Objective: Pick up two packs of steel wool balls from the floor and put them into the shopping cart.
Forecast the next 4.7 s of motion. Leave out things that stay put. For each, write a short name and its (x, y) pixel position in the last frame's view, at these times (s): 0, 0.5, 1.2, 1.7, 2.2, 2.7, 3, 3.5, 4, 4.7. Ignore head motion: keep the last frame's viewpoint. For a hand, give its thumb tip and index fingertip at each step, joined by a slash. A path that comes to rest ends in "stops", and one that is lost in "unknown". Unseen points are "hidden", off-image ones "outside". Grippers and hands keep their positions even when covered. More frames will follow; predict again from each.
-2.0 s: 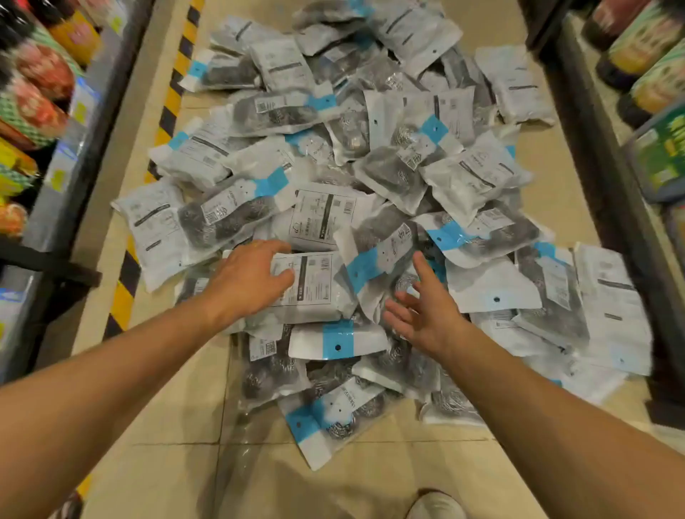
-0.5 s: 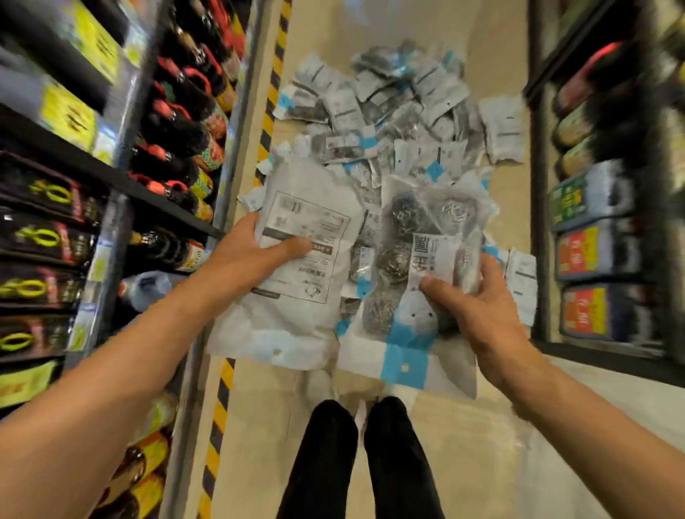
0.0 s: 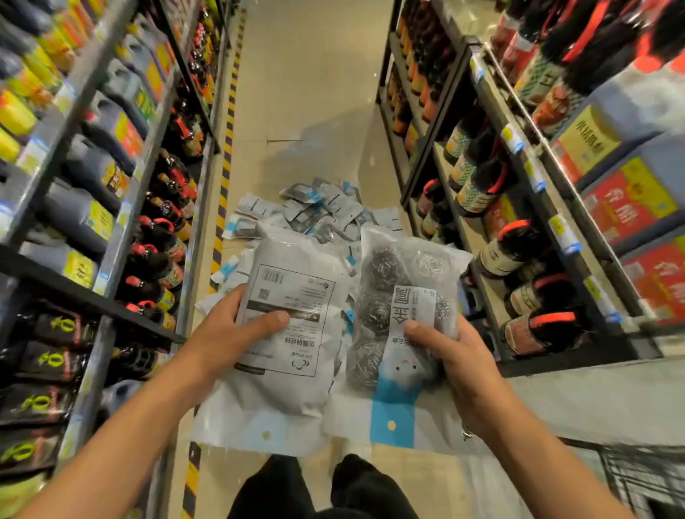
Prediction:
steel wool pack, white back label showing: (280, 337) (436, 381) outside outside outside outside outside outside outside outside
steel wool pack with blue stripe: (401, 337) (529, 467) outside outside outside outside outside outside outside outside
left hand: (291, 317)/(283, 293) (441, 353)/(436, 308) outside outside outside outside outside outside outside outside
right hand: (405, 331)/(404, 311) (549, 467)/(573, 444) unknown

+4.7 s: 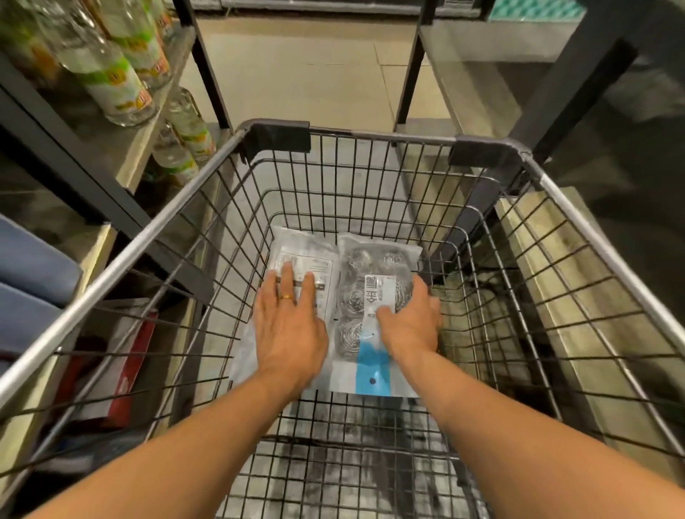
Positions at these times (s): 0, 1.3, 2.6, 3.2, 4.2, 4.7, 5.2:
steel wool pack, white back label showing: (298, 294) (268, 325) stops
steel wool pack with blue stripe: (375, 312) (378, 339) stops

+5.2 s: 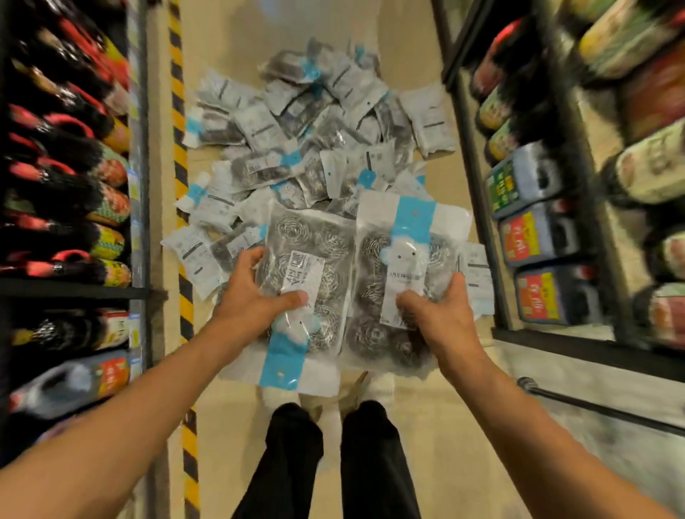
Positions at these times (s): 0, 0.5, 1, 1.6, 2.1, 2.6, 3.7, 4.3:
steel wool pack with blue stripe: (294, 300) hidden hidden hidden hidden hidden outside outside
steel wool pack with blue stripe: (405, 284) hidden hidden hidden hidden hidden outside outside

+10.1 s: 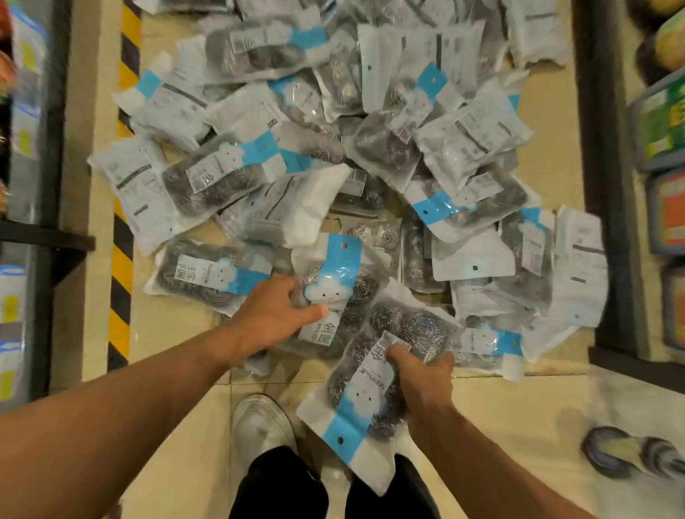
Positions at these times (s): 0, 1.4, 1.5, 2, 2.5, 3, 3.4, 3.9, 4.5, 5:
steel wool pack with blue stripe: (332, 297) hidden hidden hidden hidden hidden hidden hidden outside outside
steel wool pack with blue stripe: (375, 380) hidden hidden hidden hidden hidden hidden hidden outside outside

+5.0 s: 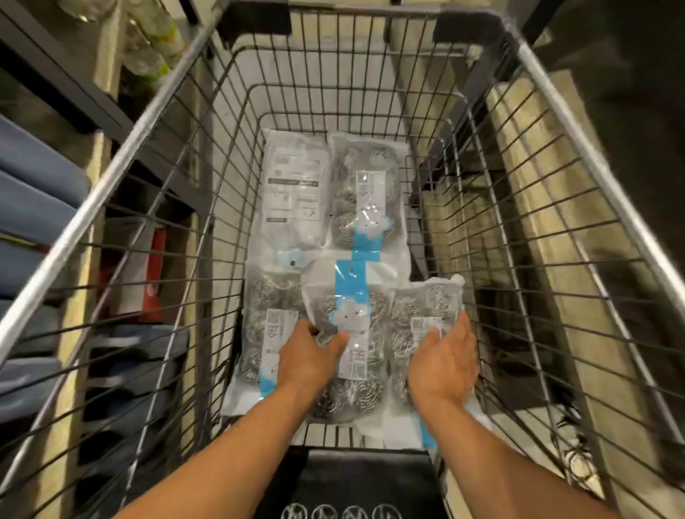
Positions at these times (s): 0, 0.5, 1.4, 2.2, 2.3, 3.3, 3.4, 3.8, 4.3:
left hand: (346, 330)/(325, 326) (334, 338)/(307, 328) unknown
right hand: (436, 329)/(467, 314) (421, 345)/(460, 318) unknown

